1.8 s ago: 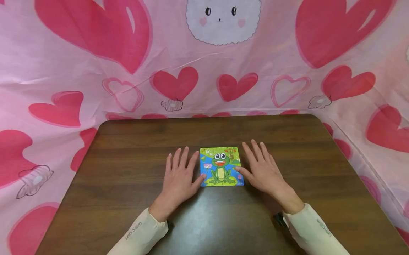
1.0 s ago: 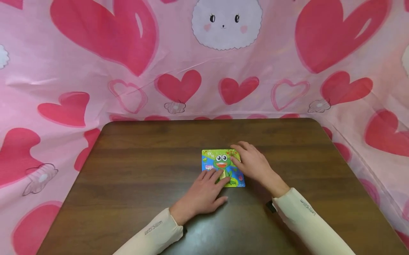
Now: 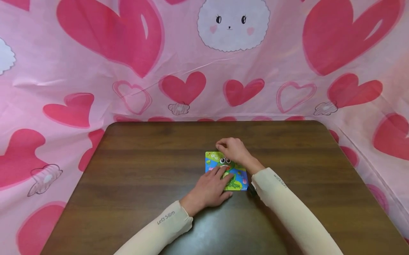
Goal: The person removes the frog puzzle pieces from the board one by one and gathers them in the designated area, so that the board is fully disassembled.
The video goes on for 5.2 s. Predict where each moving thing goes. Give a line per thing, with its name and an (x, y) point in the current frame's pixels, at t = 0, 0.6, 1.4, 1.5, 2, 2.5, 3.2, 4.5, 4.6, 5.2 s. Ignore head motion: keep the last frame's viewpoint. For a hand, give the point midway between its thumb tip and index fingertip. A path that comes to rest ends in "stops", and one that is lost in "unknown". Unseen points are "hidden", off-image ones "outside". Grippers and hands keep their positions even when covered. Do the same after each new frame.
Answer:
right hand: (216, 146) (214, 147) (211, 150) stops

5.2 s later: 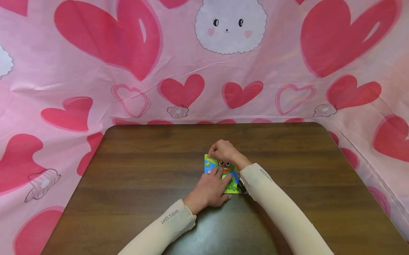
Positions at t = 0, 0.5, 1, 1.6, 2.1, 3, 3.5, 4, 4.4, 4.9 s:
green and blue corner puzzle piece with white flowers: (212, 161) (212, 161) (212, 160) (212, 160) (213, 160) (219, 157) (228, 156) (240, 155) (253, 156) (267, 159)
right hand: (209, 156) (209, 155) (209, 155) (209, 155) (210, 155) (215, 150) (225, 149) (238, 147) (250, 148) (265, 152)

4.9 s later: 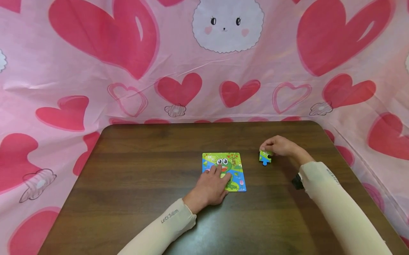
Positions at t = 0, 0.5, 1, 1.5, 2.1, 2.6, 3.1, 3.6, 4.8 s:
right hand: (262, 150) (268, 152) (270, 153) (269, 153) (270, 151) (265, 145) (247, 144) (237, 144) (223, 147)

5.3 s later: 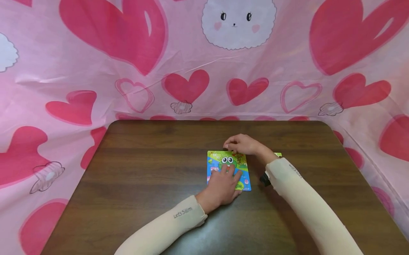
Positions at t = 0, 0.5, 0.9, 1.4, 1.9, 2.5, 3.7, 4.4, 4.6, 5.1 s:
left hand: (241, 184) (247, 185) stops

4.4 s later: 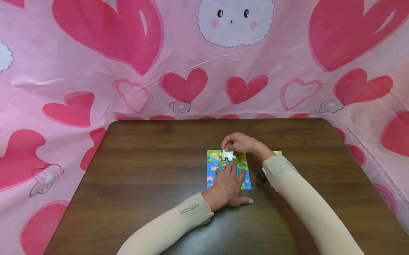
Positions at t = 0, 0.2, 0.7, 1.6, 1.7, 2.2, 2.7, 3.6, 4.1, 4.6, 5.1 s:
puzzle piece with frog eyes: (229, 155) (229, 155) (228, 154) (249, 148) (253, 148) (275, 148) (295, 153) (300, 156) stops
right hand: (225, 150) (225, 150) (226, 148) (247, 142) (251, 141) (273, 141) (292, 147) (296, 151) (296, 149) (289, 141) (270, 138)

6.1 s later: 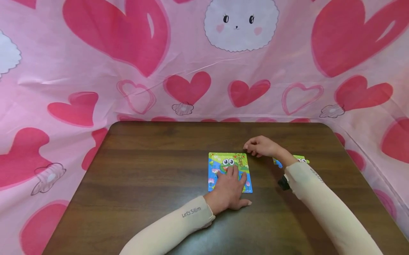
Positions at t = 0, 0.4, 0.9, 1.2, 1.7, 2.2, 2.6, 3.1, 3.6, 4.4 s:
green corner puzzle piece with tree: (240, 159) (240, 159) (240, 159) (240, 159) (241, 160) (241, 160) (240, 160) (240, 160) (242, 157) (261, 146)
right hand: (246, 148) (242, 151) (241, 152) (240, 153) (240, 156) (240, 156) (240, 156) (240, 154) (243, 151) (260, 139)

